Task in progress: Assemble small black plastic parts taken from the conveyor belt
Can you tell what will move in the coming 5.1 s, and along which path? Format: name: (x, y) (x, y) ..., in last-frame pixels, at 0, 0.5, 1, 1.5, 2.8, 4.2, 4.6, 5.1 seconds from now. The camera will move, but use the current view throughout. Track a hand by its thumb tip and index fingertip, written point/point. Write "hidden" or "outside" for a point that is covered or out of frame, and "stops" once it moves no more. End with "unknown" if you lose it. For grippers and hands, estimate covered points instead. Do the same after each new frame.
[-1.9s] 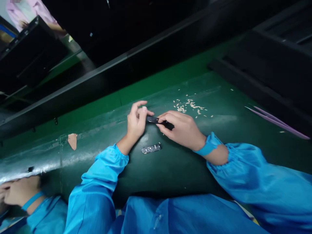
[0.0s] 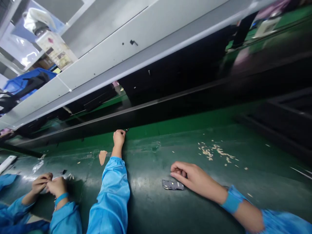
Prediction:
small black plastic part: (125, 131) (133, 131) (165, 137) (187, 152) (186, 153) (186, 152) (182, 150) (189, 150)
left hand: (124, 133)/(125, 132) (133, 134)/(134, 132) (169, 135)/(166, 128) (192, 154)/(190, 154) (192, 156)/(192, 156) (190, 155)/(190, 159) (188, 154)/(187, 156) (188, 154)/(187, 157)
right hand: (172, 172)/(173, 175) (173, 173)/(174, 174) (181, 155)/(183, 149) (191, 148)/(188, 145) (189, 152)/(181, 146) (187, 151)/(181, 147) (184, 148)/(177, 144) (188, 151)/(181, 145)

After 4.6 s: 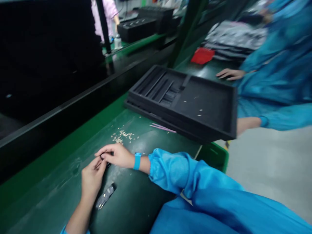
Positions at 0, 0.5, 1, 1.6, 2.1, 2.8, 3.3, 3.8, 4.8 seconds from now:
small black plastic part: (103, 158) (109, 153) (106, 156) (105, 153) (106, 154) (108, 155) (108, 157) (108, 159) (111, 200)
left hand: (109, 159)/(110, 159) (110, 158)/(112, 160) (111, 156)/(111, 154) (107, 155)/(104, 150) (108, 155)/(107, 152) (109, 157)/(111, 156) (111, 158)/(112, 162) (108, 159)/(101, 158) (65, 151)/(57, 147)
right hand: (104, 155)/(97, 156) (109, 154)/(101, 154) (108, 155)/(105, 151) (103, 151)/(106, 151) (105, 152)/(99, 150) (106, 155)/(102, 153) (107, 156)/(104, 155) (108, 161)/(108, 161) (111, 209)/(106, 202)

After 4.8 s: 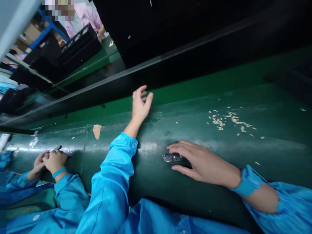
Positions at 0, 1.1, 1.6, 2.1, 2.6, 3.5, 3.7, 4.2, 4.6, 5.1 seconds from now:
small black plastic part: hidden (183, 117) (183, 120) (179, 117) (185, 122) (162, 106) (157, 103) (189, 120) (190, 122) (190, 122)
left hand: (150, 94)/(145, 88) (192, 117)/(185, 113) (193, 122)/(192, 122) (189, 120)/(186, 118) (193, 122)/(194, 121) (165, 104)/(166, 103) (158, 100)/(158, 100) (195, 121)/(189, 117) (193, 125)/(194, 120) (193, 125)/(194, 121)
right hand: (173, 163)/(169, 154) (198, 123)/(207, 106) (196, 125)/(202, 106) (202, 124)/(208, 100) (199, 124)/(204, 100) (192, 126)/(187, 114) (183, 122)/(174, 115) (199, 119)/(195, 112) (194, 120)/(184, 113) (194, 120)/(184, 113)

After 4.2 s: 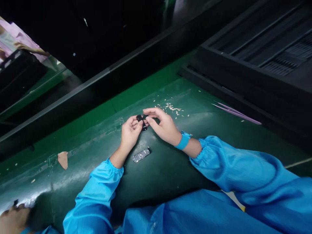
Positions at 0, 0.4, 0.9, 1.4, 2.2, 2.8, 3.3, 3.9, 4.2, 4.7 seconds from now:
small black plastic part: (142, 122) (144, 122) (144, 123) (144, 122) (145, 121) (145, 120) (138, 140) hidden hidden hidden
stack of black plastic parts: (141, 156) (141, 156) (141, 156) (141, 156) (141, 156) (141, 156) (141, 156) (136, 154) (138, 147) (137, 145)
left hand: (145, 121)/(143, 118) (147, 124)/(147, 120) (147, 125)/(148, 121) (146, 125)/(148, 122) (148, 123)/(147, 119) (146, 123)/(145, 120) (120, 112)/(127, 114) (123, 110)/(130, 116) (122, 109)/(128, 114) (121, 108)/(127, 113)
right hand: (147, 119)/(143, 114) (145, 120)/(137, 117) (146, 120)/(137, 116) (146, 121)/(138, 118) (145, 120)/(140, 117) (146, 122)/(144, 116) (145, 142)/(140, 142) (142, 156)/(138, 152) (141, 149)/(137, 143) (139, 147)/(137, 141)

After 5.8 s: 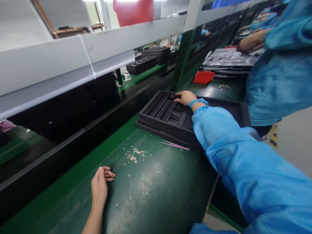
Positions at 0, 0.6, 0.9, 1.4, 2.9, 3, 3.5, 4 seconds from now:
small black plastic part: hidden hidden hidden hidden (25, 212) (37, 201) (117, 173) (120, 173)
left hand: (102, 166)/(108, 169) (101, 166)/(109, 168) (102, 166)/(109, 168) (102, 167)/(110, 169) (28, 214)/(31, 209) (38, 201)/(40, 197) (118, 171)/(118, 167) (123, 174)/(126, 171)
right hand: (174, 100)/(175, 96) (174, 99)/(173, 98) (176, 99)/(172, 98) (174, 94)/(173, 91) (116, 205)/(113, 203) (117, 174)/(117, 171) (122, 167)/(121, 167) (121, 172)/(115, 169)

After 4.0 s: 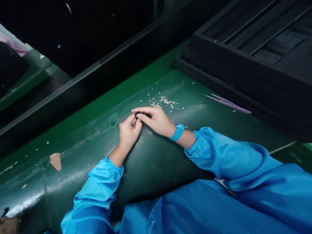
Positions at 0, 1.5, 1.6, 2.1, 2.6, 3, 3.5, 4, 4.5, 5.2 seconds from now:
left hand: (141, 118)/(143, 116) (142, 119)/(144, 118) (142, 120)/(144, 119) (140, 118)/(139, 111) (141, 119)/(140, 112) (141, 119)/(140, 112) (141, 119)/(141, 112) (140, 117)/(138, 111) (143, 118)/(144, 115) (142, 119)/(144, 121)
right hand: (139, 115)/(132, 111) (139, 115)/(134, 113) (140, 116)/(135, 114) (139, 116)/(138, 115) (141, 115)/(141, 117) (141, 115)/(139, 115) (141, 114)/(139, 117) (148, 110)/(146, 109) (141, 116)/(135, 113) (139, 117)/(137, 114)

